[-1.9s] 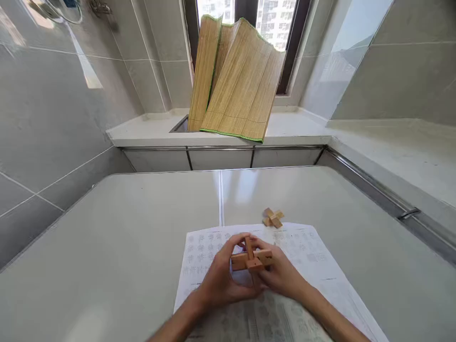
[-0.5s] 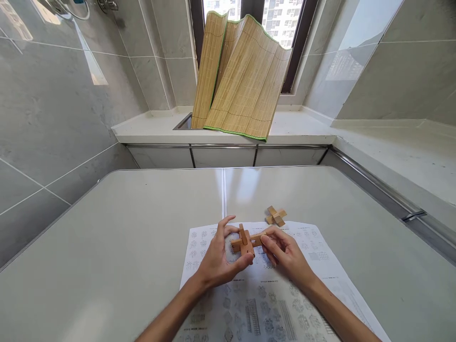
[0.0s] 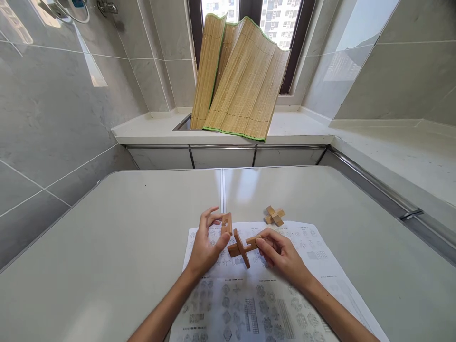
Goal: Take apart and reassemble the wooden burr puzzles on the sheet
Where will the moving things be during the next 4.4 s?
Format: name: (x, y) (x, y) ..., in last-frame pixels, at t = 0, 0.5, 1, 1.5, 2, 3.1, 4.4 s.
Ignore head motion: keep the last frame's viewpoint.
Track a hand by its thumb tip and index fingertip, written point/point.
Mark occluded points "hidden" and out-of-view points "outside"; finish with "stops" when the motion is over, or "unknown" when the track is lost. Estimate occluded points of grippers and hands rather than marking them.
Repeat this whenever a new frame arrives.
flat brown wooden piece with notched slot: (227, 224) (213, 222) (213, 225) (215, 227) (213, 223) stops
flat brown wooden piece with closed slot: (242, 248) (245, 242) (245, 243) (246, 242) (243, 246) (216, 226) (205, 229)
left hand: (228, 230)/(218, 208) (223, 230)/(207, 206) (218, 230)/(209, 209) (223, 229)/(217, 209) (249, 272)/(243, 224) (221, 239)/(215, 209) (214, 237)/(206, 216)
right hand: (257, 238)/(256, 247) (261, 233)/(261, 242) (261, 233)/(260, 243) (264, 231)/(264, 243) (258, 234)/(260, 246) (259, 234)/(263, 246) (264, 229)/(265, 236)

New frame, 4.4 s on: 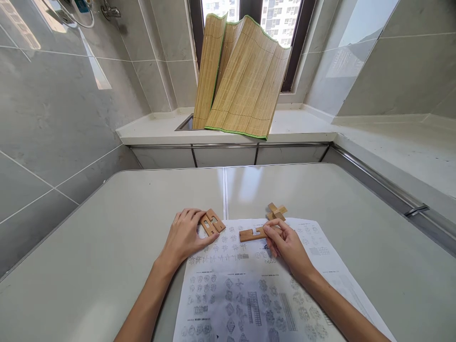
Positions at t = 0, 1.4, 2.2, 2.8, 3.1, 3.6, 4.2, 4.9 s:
flat brown wooden piece with notched slot: (253, 234) (198, 231) (206, 233) (200, 231) stops
pale wooden key bar with marked end: (276, 210) (276, 210) (276, 210) (276, 212) (273, 213) (272, 212) (259, 220) (241, 234)
pale notched wooden bar: (281, 211) (281, 211) (281, 211) (272, 216) (269, 218) (268, 218) (256, 227) (251, 235)
pale notched wooden bar: (278, 216) (278, 216) (278, 216) (272, 207) (269, 208) (269, 207) (252, 218) (248, 241)
left hand: (216, 234)/(209, 213) (198, 220)/(191, 243) (209, 220)/(202, 240) (245, 247)/(233, 264) (247, 251)/(236, 267) (248, 252)/(238, 268) (247, 244)/(241, 254) (254, 251)/(247, 225)
right hand: (265, 224)/(266, 232) (276, 222)/(277, 224) (279, 219)/(279, 218) (274, 218)/(275, 208) (274, 217)/(273, 212) (273, 217)/(272, 217) (267, 224)/(265, 225) (250, 248)/(249, 237)

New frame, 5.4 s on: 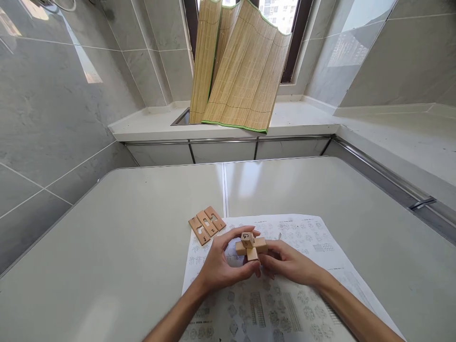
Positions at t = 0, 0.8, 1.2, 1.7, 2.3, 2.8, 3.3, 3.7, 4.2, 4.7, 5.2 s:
pale wooden key bar with marked end: (247, 238) (249, 235) (246, 233) (238, 226) (237, 226) (243, 230) (251, 228) (251, 224) (248, 229) hidden hidden
pale notched wooden bar: (257, 245) (259, 244) (258, 247) (258, 244) (253, 244) (241, 245) (241, 245) (241, 245) (241, 245) (249, 257) (248, 259)
pale notched wooden bar: (252, 252) (256, 252) (253, 249) (245, 238) (244, 236) (249, 242) (246, 238) (239, 248) (231, 297) (241, 282) (248, 270)
left hand: (257, 265)/(256, 229) (265, 269)/(256, 230) (263, 265)/(254, 228) (253, 248)/(247, 223) (252, 246)/(245, 221) (258, 254)/(252, 226) (254, 251)/(246, 222) (248, 254)/(250, 233) (242, 248)/(246, 249) (256, 272)/(262, 249) (237, 241)/(246, 236)
right hand: (255, 256)/(247, 265) (254, 249)/(250, 246) (252, 252)/(247, 242) (250, 252)/(247, 243) (250, 247)/(250, 243) (251, 248)/(247, 238) (257, 238)/(250, 237) (257, 234)/(254, 232) (256, 237)/(254, 236) (254, 248)/(250, 247) (247, 289)/(241, 256)

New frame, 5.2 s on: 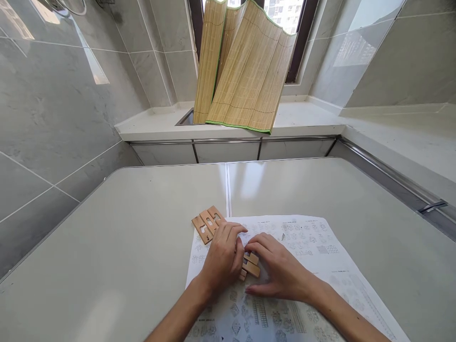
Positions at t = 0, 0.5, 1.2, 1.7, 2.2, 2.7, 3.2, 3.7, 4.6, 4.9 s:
pale wooden key bar with marked end: hidden hidden (238, 239) (231, 238) (224, 237) (217, 237) stops
pale notched wooden bar: (252, 258) (247, 253) (241, 246) (235, 245) (228, 243) (223, 242) stops
pale notched wooden bar: (251, 269) (247, 261) (242, 252) (236, 251) (231, 250) (227, 250) stops
left hand: (240, 240)/(249, 235) (249, 250)/(255, 249) (250, 249)/(244, 238) (246, 243)/(246, 234) (249, 245)/(250, 236) (260, 272)/(256, 283) (238, 242)/(228, 256) (186, 209)/(181, 224) (191, 201)/(187, 214) (192, 200)/(188, 213)
right hand: (250, 288)/(244, 255) (252, 280)/(254, 261) (256, 251)/(247, 248) (255, 247)/(250, 247) (257, 247)/(251, 246) (257, 247)/(253, 250) (259, 251)/(253, 256) (259, 254)/(255, 257) (256, 249)/(252, 252) (257, 248)/(251, 252)

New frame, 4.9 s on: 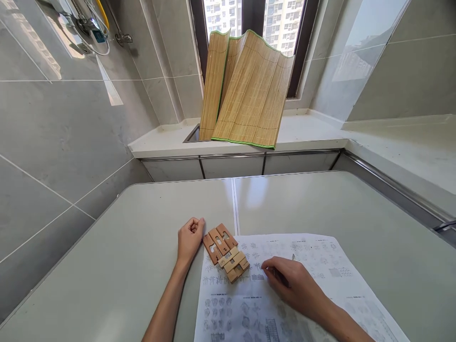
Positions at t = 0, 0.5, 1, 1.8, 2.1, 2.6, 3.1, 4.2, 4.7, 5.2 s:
flat brown wooden piece with closed slot: (219, 242) (219, 242) (219, 242) (219, 242) (219, 242) (219, 242) (219, 242) (223, 245) (224, 246) (220, 252)
flat brown wooden piece with notched slot: (212, 249) (212, 249) (212, 249) (212, 249) (212, 249) (212, 249) (212, 249) (217, 253) (216, 252) (218, 280)
left hand: (204, 219)/(200, 231) (205, 218)/(200, 232) (207, 220)/(202, 233) (208, 221)/(203, 233) (208, 220)/(203, 233) (208, 220)/(203, 233) (211, 222)/(205, 235) (219, 238)/(225, 228) (219, 241)/(225, 231) (217, 254)/(221, 234)

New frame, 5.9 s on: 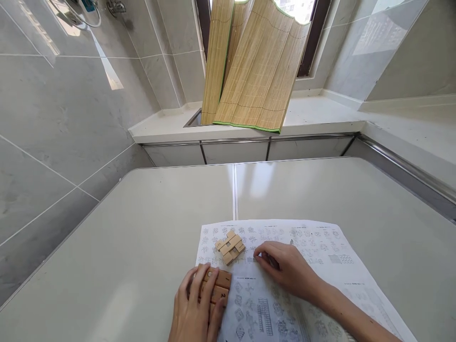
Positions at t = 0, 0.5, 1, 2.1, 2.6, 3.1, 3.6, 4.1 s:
flat brown wooden piece with notched slot: (219, 277) (239, 285) (242, 274) (248, 267) (260, 265) (260, 266) (261, 264) (263, 268)
flat brown wooden piece with closed slot: (218, 294) (238, 304) (250, 293) (252, 284) (262, 281) stops
flat brown wooden piece with notched slot: (212, 311) (221, 317) (235, 311) (256, 303) (264, 299) (264, 299) (270, 298) (265, 312)
pale wooden key bar with marked end: (226, 240) (226, 240) (226, 240) (226, 240) (232, 234) (218, 226) (208, 226) (208, 226)
pale notched wooden bar: (230, 245) (230, 245) (230, 245) (230, 245) (237, 240) (221, 232) (214, 230) (214, 230)
pale notched wooden bar: (234, 253) (234, 253) (234, 253) (234, 253) (240, 247) (223, 237) (220, 234) (220, 234)
left hand: (218, 299)/(218, 269) (226, 334)/(226, 278) (234, 316)/(242, 286) (245, 315)/(235, 274) (251, 265)/(244, 247) (229, 232)/(226, 218) (258, 295)/(258, 295) (257, 323)/(251, 315)
right hand: (263, 256)/(258, 260) (265, 256)/(260, 260) (265, 256)/(261, 259) (263, 259)/(258, 259) (264, 250)/(272, 262) (266, 249)/(272, 262) (265, 262)/(269, 262) (265, 277)/(275, 270)

